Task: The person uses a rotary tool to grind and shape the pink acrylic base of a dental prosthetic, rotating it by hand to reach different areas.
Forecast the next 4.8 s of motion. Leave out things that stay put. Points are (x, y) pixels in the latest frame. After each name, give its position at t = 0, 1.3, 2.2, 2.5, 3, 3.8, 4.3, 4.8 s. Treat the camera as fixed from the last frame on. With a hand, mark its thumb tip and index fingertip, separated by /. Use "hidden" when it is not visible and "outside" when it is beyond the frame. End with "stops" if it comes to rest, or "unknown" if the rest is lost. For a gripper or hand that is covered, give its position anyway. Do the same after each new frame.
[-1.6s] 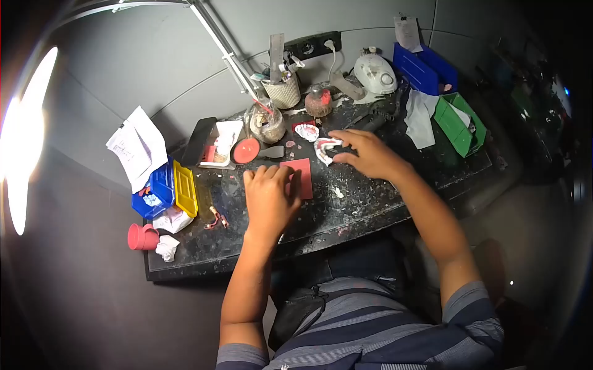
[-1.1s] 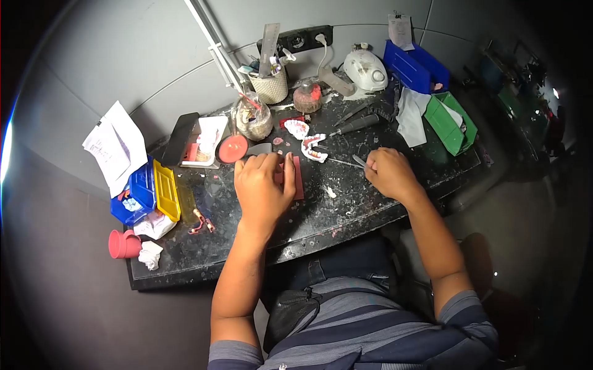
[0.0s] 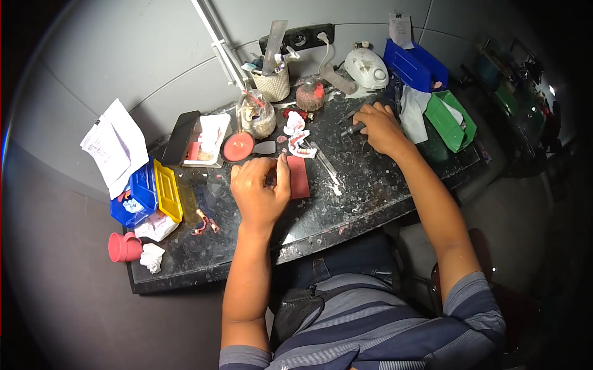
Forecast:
black rotary handpiece: (359, 126) (388, 226) (375, 245) (361, 243) (361, 249) (352, 230) (348, 209) (354, 188)
sandpaper mandrel bit: hidden hidden hidden hidden hidden hidden (275, 82) (314, 118)
flat metal scalpel: (347, 117) (347, 117) (351, 138) (348, 146) (341, 153) stops
left hand: (282, 158)/(276, 171) (394, 206)/(382, 212) (394, 221)/(391, 218) (396, 223)/(390, 223) (402, 236)/(392, 234) (394, 225)/(391, 217) (388, 210)/(376, 216) (387, 217)/(371, 220)
right hand: (369, 136)/(358, 123) (419, 105)/(415, 111) (344, 135)/(345, 132) (342, 141)/(344, 138) (333, 145)/(337, 140) (263, 98)/(258, 93) (279, 77)/(272, 72) (319, 100)/(310, 104)

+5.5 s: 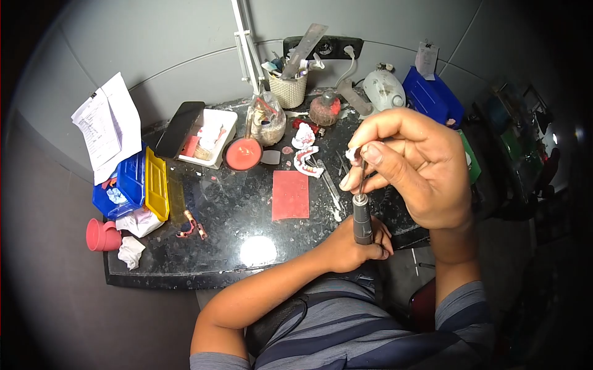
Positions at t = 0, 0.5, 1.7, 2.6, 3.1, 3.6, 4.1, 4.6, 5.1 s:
black rotary handpiece: (362, 220) (380, 237) (418, 112) (407, 108) (406, 112) (403, 109) (397, 107) (387, 141) (348, 181)
pink partial denture: (190, 228) (190, 228) (190, 228) (190, 228) (190, 225) (158, 230) (154, 242) (284, 194) (309, 183)
sandpaper mandrel bit: (358, 161) (393, 215) (410, 83) (404, 91) (402, 96) (396, 101) (387, 108) (370, 121) (325, 181)
left hand: (384, 254)/(378, 253) (367, 280)/(367, 277) (297, 247)/(295, 244) (187, 231)/(182, 227) (190, 230)/(187, 226) (157, 233)/(159, 231) (154, 248)/(149, 222) (283, 200)/(280, 164) (315, 192)/(311, 160)
right hand: (369, 149)/(356, 144) (343, 270)/(348, 252) (402, 104)/(400, 112) (400, 111)/(405, 100) (400, 112)/(404, 99) (398, 116)/(399, 108) (389, 108)/(396, 104) (367, 141)/(366, 145) (323, 222)/(348, 183)

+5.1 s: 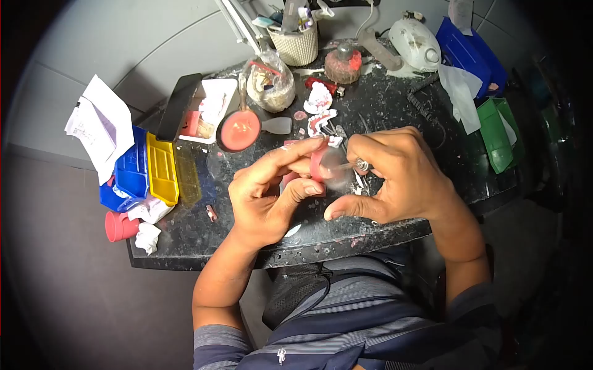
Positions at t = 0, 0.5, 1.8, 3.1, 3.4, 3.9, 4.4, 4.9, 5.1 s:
black rotary handpiece: (364, 166) (363, 176) (363, 177) (351, 188) (354, 187) (356, 183) (376, 171) (394, 161) (394, 159)
pink partial denture: (317, 165) (326, 173) (329, 181) (320, 172) (320, 172) (321, 172) (314, 172) (319, 160) (320, 165)
sandpaper mandrel bit: (334, 166) (340, 181) (340, 182) (326, 188) (328, 187) (329, 181) (348, 164) (368, 158) (368, 152)
left hand: (320, 182)/(314, 139) (327, 189)/(326, 149) (331, 194)/(331, 157) (325, 184)/(309, 151) (319, 179)/(311, 152) (320, 182)/(312, 153) (325, 190)/(306, 148) (302, 177)/(300, 147) (297, 174)/(300, 149)
right hand: (329, 222)/(366, 168) (336, 217)/(366, 172) (337, 216)/(366, 173) (323, 226)/(336, 193) (323, 222)/(347, 195) (324, 218)/(343, 190) (341, 210)/(369, 185) (357, 188)/(383, 170) (354, 181)/(374, 165)

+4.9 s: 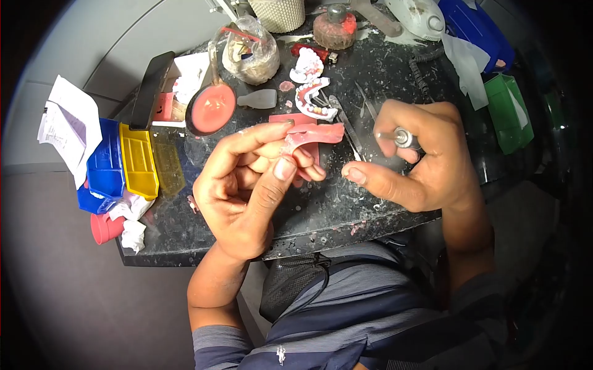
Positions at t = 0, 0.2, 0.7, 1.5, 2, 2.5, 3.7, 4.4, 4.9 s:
black rotary handpiece: (406, 140) (407, 137) (394, 157) (377, 163) (377, 163) (370, 171) (396, 184) (385, 165) (377, 170)
pink partial denture: (309, 138) (311, 145) (316, 174) (320, 178) (310, 170) (302, 172) (295, 166) (299, 156) (298, 157)
sandpaper mandrel bit: (372, 135) (372, 127) (374, 169) (349, 175) (349, 170) (342, 183) (399, 217) (366, 178) (353, 185)
left hand: (286, 163)/(282, 124) (281, 160)/(284, 125) (296, 158)/(311, 156) (301, 162)/(313, 159) (292, 156)/(303, 151) (285, 161)/(291, 151) (263, 137)/(320, 152) (291, 157)/(306, 153) (290, 161)/(301, 158)
right hand: (360, 174)/(392, 151) (355, 165)/(381, 144) (351, 194)/(371, 164) (342, 194)/(376, 167) (340, 188)/(371, 168) (337, 194)/(358, 175) (338, 172)/(342, 161) (340, 193)/(369, 168) (341, 185)/(364, 167)

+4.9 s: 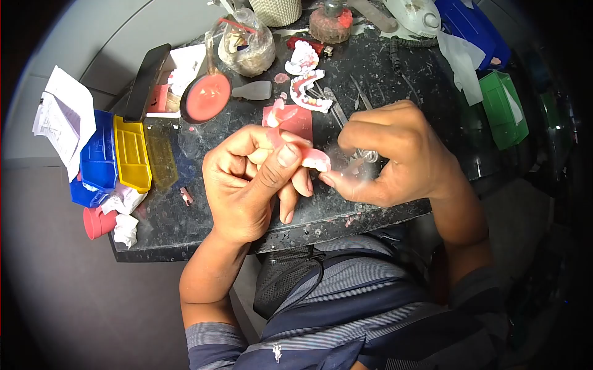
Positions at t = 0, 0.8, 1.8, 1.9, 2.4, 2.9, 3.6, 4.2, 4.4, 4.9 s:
black rotary handpiece: (372, 157) (375, 154) (388, 157) (384, 159) (379, 161) (366, 139) (362, 149) (360, 154) (362, 148) (373, 134)
pink partial denture: (293, 142) (297, 143) (299, 164) (303, 173) (311, 180) (312, 161) stops
sandpaper mandrel bit: (348, 172) (345, 163) (369, 175) (362, 175) (353, 176) (333, 143) (330, 149) (329, 153) (331, 147) (339, 133)
left hand: (284, 145)/(296, 144) (287, 147)/(297, 147) (310, 166)/(300, 140) (320, 175)/(308, 148) (323, 178)/(309, 154) (299, 152)/(296, 133) (294, 150)/(298, 131) (299, 153)/(299, 133) stops
right hand: (336, 173)/(359, 155) (342, 161)/(363, 151) (352, 186)/(366, 160) (348, 190)/(362, 165) (345, 193)/(363, 164) (332, 209)/(358, 147) (326, 208)/(365, 151) (324, 209)/(358, 157) (326, 201)/(358, 153) (336, 185)/(362, 139)

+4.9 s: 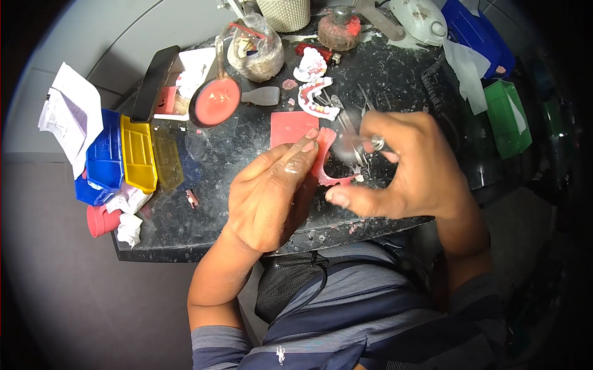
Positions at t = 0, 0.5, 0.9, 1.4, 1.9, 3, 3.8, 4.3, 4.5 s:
black rotary handpiece: (380, 144) (366, 164) (366, 170) (397, 157) (400, 169) (414, 162) (384, 163) (397, 127) (418, 96)
pink partial denture: (321, 166) (331, 166) (332, 165) (327, 166) (318, 157) (322, 172) (321, 171) (282, 165) (234, 170)
sandpaper mandrel bit: (347, 142) (339, 166) (338, 175) (372, 164) (385, 188) (406, 177) (358, 164) (368, 116) (395, 79)
left hand: (306, 161)/(307, 142) (308, 163)/(313, 141) (310, 162)/(311, 140) (311, 158)/(313, 139) (300, 157)/(294, 128) (336, 189)/(328, 160) (314, 167)/(327, 166) (282, 172)/(274, 164) (233, 169)/(228, 164)
right hand: (342, 193)/(368, 148) (330, 219)/(361, 161) (335, 219)/(370, 166) (360, 186)/(377, 159) (365, 169)/(352, 160) (372, 188)/(386, 167) (368, 204)/(368, 171) (384, 154)/(393, 137) (410, 105)/(410, 101)

